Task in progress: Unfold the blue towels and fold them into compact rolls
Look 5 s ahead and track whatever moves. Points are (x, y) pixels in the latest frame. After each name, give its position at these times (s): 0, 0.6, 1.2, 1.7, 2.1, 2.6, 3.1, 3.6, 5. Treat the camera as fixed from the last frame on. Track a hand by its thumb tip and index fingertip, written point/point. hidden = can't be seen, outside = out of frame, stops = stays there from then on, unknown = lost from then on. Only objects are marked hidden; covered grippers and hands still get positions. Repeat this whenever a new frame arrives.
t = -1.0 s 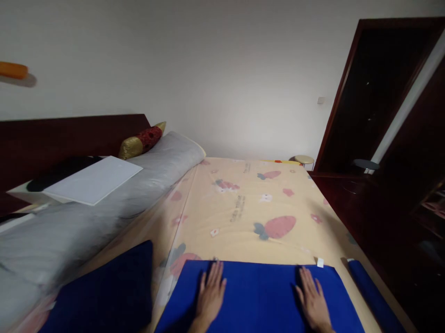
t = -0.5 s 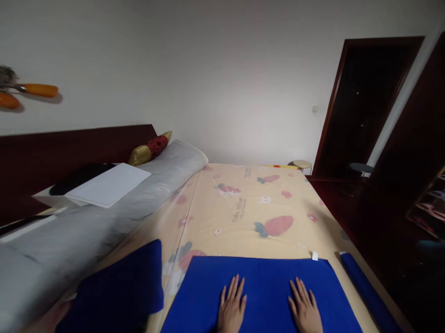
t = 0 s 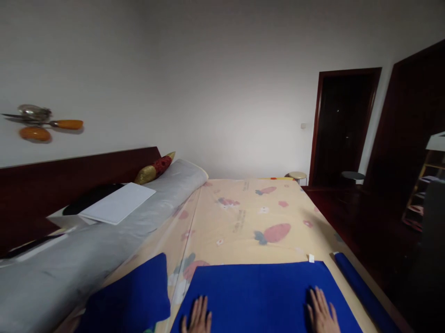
left hand: (215, 313)/(215, 295) (256, 328)/(260, 306) (257, 328)/(261, 304) (255, 326)/(261, 303) (207, 323)/(204, 305) (184, 326)/(179, 311) (181, 332)/(178, 315) unknown
right hand: (305, 306)/(308, 290) (263, 325)/(257, 307) (274, 316)/(278, 298) (340, 322)/(339, 301) (341, 322)/(340, 302) (311, 313)/(316, 293) outside/(226, 313) (315, 318)/(320, 299) (263, 303)/(259, 286)

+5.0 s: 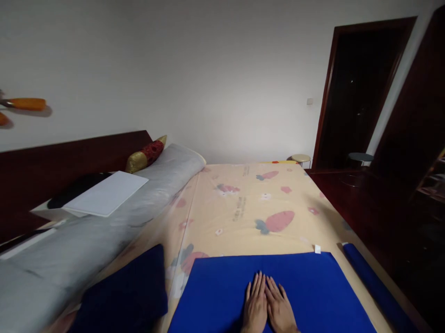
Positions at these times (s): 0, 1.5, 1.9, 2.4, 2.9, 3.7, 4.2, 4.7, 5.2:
blue towel with white tag: (268, 291) (268, 291) (269, 298) (267, 294) (262, 287) (281, 320) (277, 308) (275, 326) (276, 330)
left hand: (263, 296)/(266, 277) (264, 263)/(268, 257) (262, 256)/(264, 253) (260, 257)/(263, 257) (239, 234)/(240, 236) (209, 296)/(211, 283) (197, 295)/(199, 292) (192, 302)/(195, 296) outside
right hand: (265, 301)/(261, 283) (250, 319)/(249, 304) (248, 271)/(248, 261) unknown

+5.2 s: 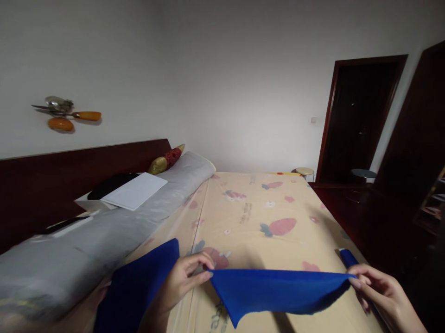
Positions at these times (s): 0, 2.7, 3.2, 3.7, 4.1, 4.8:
blue towel with white tag: (278, 290) hidden (270, 285) stops

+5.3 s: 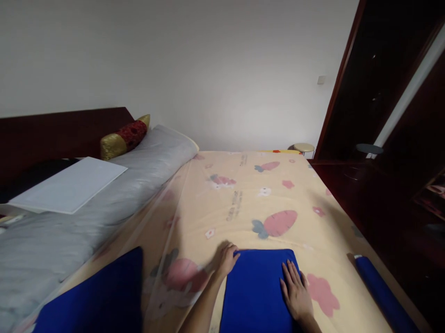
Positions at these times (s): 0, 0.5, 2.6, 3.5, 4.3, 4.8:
left hand: (236, 254)/(238, 254) (249, 266)/(253, 250) outside/(260, 319) outside/(267, 330) outside outside

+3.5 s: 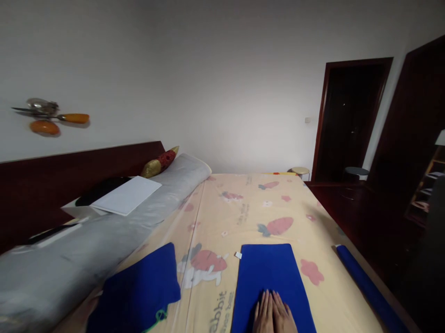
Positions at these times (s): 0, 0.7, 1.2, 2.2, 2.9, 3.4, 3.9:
left hand: (266, 318)/(270, 295) outside/(249, 312) outside outside outside outside outside/(239, 322)
right hand: (275, 317)/(268, 298) outside/(292, 311) outside/(301, 327) outside (316, 323)/(314, 326) outside outside/(303, 315)

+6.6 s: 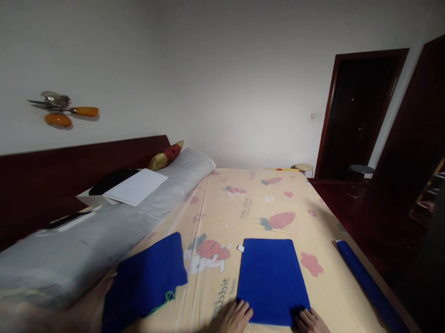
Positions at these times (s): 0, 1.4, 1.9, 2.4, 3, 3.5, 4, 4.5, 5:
left hand: (241, 327)/(254, 315) (233, 314)/(241, 307) (250, 314)/(256, 312) (245, 324)/(246, 317) (244, 317)/(257, 305) (245, 322)/(256, 302) (257, 332)/(266, 308) outside/(274, 312) (249, 324)/(255, 302)
right hand: (296, 326)/(293, 318) (311, 314)/(302, 304) (299, 321)/(291, 313) (308, 329)/(300, 322) (297, 321)/(287, 309) (298, 325)/(290, 305) outside/(281, 312) outside/(278, 310) (302, 326)/(297, 302)

